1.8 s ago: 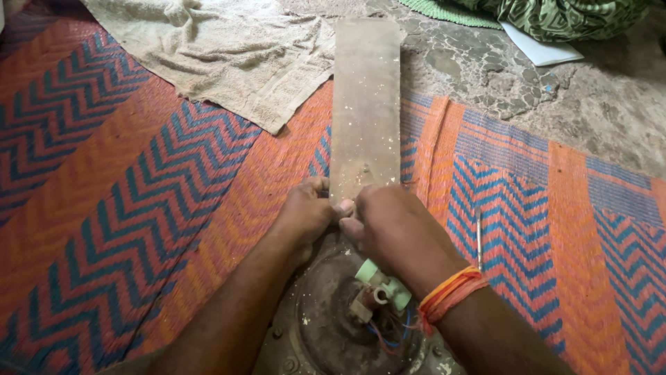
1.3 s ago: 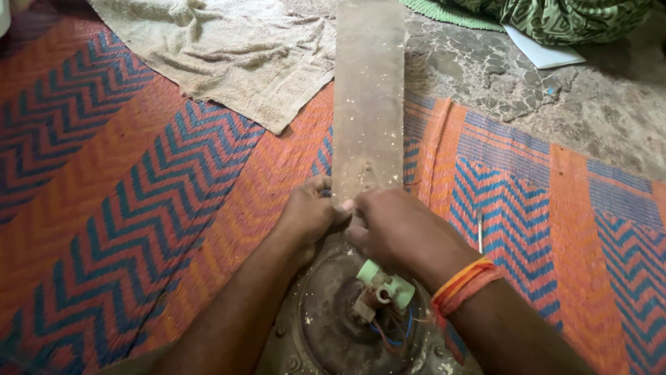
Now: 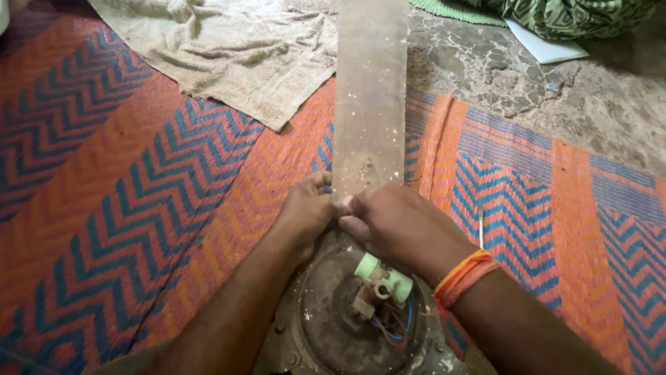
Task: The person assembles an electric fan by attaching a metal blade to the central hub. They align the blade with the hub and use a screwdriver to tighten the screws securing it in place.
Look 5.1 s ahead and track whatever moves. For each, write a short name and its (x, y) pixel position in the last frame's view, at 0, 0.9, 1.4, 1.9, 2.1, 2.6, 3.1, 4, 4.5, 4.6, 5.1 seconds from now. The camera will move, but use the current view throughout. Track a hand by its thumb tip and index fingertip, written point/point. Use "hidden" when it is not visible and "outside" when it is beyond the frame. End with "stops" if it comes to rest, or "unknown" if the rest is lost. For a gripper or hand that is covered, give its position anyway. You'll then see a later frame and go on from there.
long metal fan blade: (371, 96) (368, 110) (369, 109) (375, 116) (376, 127) (373, 122) (384, 121) (391, 121) (405, 121) (409, 121) (421, 123)
round fan motor hub: (359, 310) (362, 306) (360, 304) (371, 308) (371, 322) (373, 319) (368, 318) (367, 312) stops
left hand: (351, 202)/(349, 183) (352, 199)/(351, 191) (338, 203)/(339, 195) (369, 243)/(364, 238) (374, 234)/(357, 236) (364, 252)/(371, 245) (365, 250)/(373, 235) (367, 239)/(361, 238) (370, 227)/(366, 226) (370, 226)/(364, 225) (375, 236)/(376, 233)
right hand: (345, 228)/(356, 226) (344, 218)/(362, 217) (351, 218)/(382, 216) (384, 201)/(375, 204) (376, 200)/(370, 197) (375, 198)/(380, 186) (378, 197)/(382, 183) (380, 196)/(382, 187) (387, 199)/(391, 186) (388, 199)/(393, 185) (392, 202)/(400, 187)

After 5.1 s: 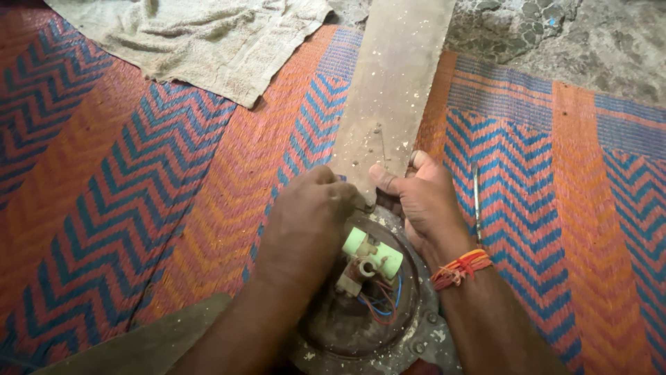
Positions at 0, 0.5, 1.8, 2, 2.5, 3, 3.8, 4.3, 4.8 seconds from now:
long metal fan blade: (395, 75) (356, 76) (346, 71) (346, 72) (345, 73) (344, 72) (344, 73) (342, 83) (344, 84)
left hand: (356, 206)/(358, 203) (343, 205)/(346, 207) (342, 205)/(327, 198) (333, 204)/(332, 201) (343, 209)/(340, 204) (346, 205)/(333, 201) (346, 210)/(333, 203) (341, 214)/(339, 205) (348, 216)/(339, 204)
right hand: (375, 167)/(384, 150) (362, 166)/(367, 148) (357, 165)/(360, 149) stops

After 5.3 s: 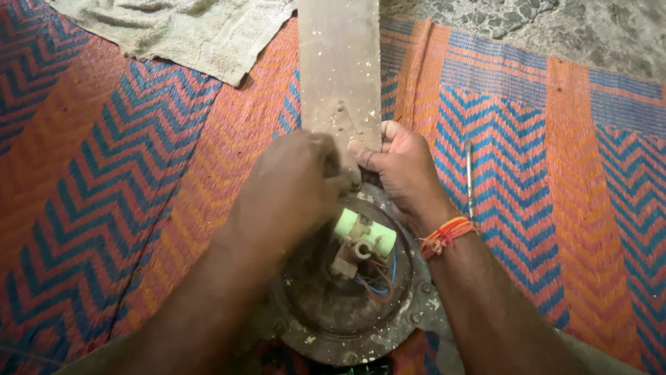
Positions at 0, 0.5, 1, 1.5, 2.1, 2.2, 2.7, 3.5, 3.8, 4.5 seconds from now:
red-handled screwdriver: (470, 198) (470, 198) (470, 198) (470, 198) (470, 198) (470, 198) (470, 198) (470, 198) (483, 217) (429, 122)
left hand: (348, 181)/(336, 178) (345, 182)/(335, 174) (370, 190)/(357, 172) (355, 179)/(367, 172) (370, 188)/(352, 177) (367, 186)/(354, 178) (363, 187)/(360, 180) (370, 190)/(356, 185) (358, 188)/(364, 186) (359, 146)/(360, 130)
right hand: (353, 144)/(355, 131) (353, 144)/(356, 130) (358, 149)/(359, 132) (363, 150)/(360, 133) (361, 144)/(360, 136) (362, 145)/(360, 135) (363, 151)/(361, 140) (433, 232)/(459, 185) (466, 228)/(474, 176) (435, 139)/(426, 110)

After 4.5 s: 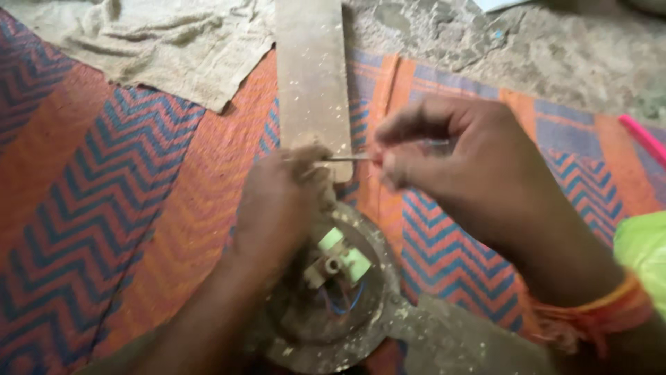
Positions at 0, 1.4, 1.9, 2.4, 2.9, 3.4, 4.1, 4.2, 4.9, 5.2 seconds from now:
red-handled screwdriver: (375, 157) (371, 71) (364, 68) (362, 70) (348, 87) (364, 105) (372, 94) (375, 98) (369, 92) (361, 93)
left hand: (328, 168)/(328, 154) (336, 191)/(338, 185) (339, 200)/(336, 194) (340, 200)/(342, 194) (341, 204)/(341, 198) (336, 200)/(339, 196) (347, 198)/(343, 194) stops
right hand: (388, 165)/(381, 140) (350, 120)/(361, 19) (358, 107)/(360, 14) (365, 94)/(379, 10) (346, 94)/(359, 33) (382, 110)/(396, 45) (390, 90)/(436, 51) (403, 85)/(445, 34) (386, 79)/(437, 39) (375, 106)/(414, 50)

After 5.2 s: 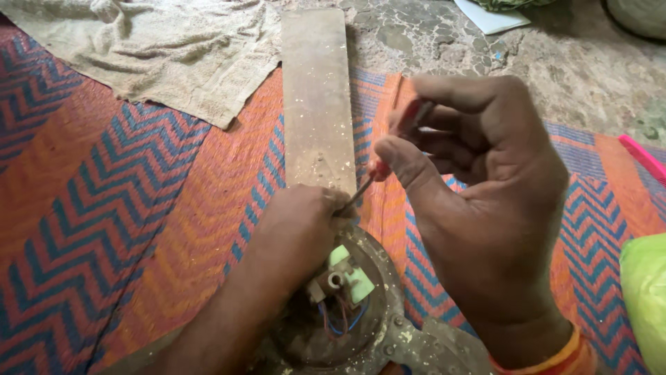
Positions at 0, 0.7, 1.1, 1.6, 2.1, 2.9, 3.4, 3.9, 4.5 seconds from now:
red-handled screwdriver: (383, 165) (379, 159) (380, 150) (378, 160) (384, 161) (390, 165) (388, 166) (385, 164) (378, 158)
right hand: (384, 144)/(422, 95) (394, 140)/(427, 93) (400, 137)/(441, 71) (390, 142)/(435, 101) (396, 134)/(446, 101) (397, 145)/(432, 99) (395, 143)/(428, 103) (393, 138)/(428, 100) (400, 119)/(425, 88)

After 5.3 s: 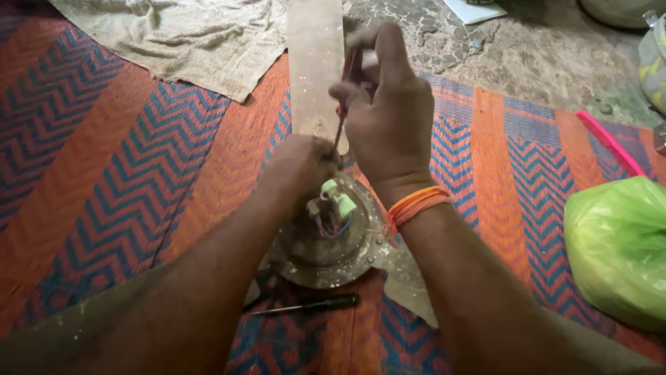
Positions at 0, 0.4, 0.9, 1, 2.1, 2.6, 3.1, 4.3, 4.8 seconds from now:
long metal fan blade: (314, 68) (325, 36) (317, 48) (319, 51) (307, 52) (296, 86) (308, 89) stops
round fan motor hub: (325, 227) (327, 235) (328, 240) (330, 241) (327, 242) (328, 241) stops
red-handled screwdriver: (343, 106) (294, 124) (286, 130) (286, 132) (267, 132) (280, 116) (305, 112) (321, 106) (318, 103)
left hand: (334, 175)/(331, 159) (289, 195)/(288, 189) (289, 196)/(290, 195) (286, 197)/(287, 195) (285, 197)/(283, 196) (277, 204)/(271, 203) (301, 190)/(297, 185) (317, 180)/(312, 173) (322, 177)/(314, 174)
right hand: (338, 80)/(357, 47) (282, 108)/(286, 62) (279, 117)/(269, 67) (279, 120)/(267, 71) (260, 123)/(242, 68) (279, 111)/(269, 57) (305, 100)/(300, 51) (323, 92)/(319, 42) (315, 98)/(323, 43)

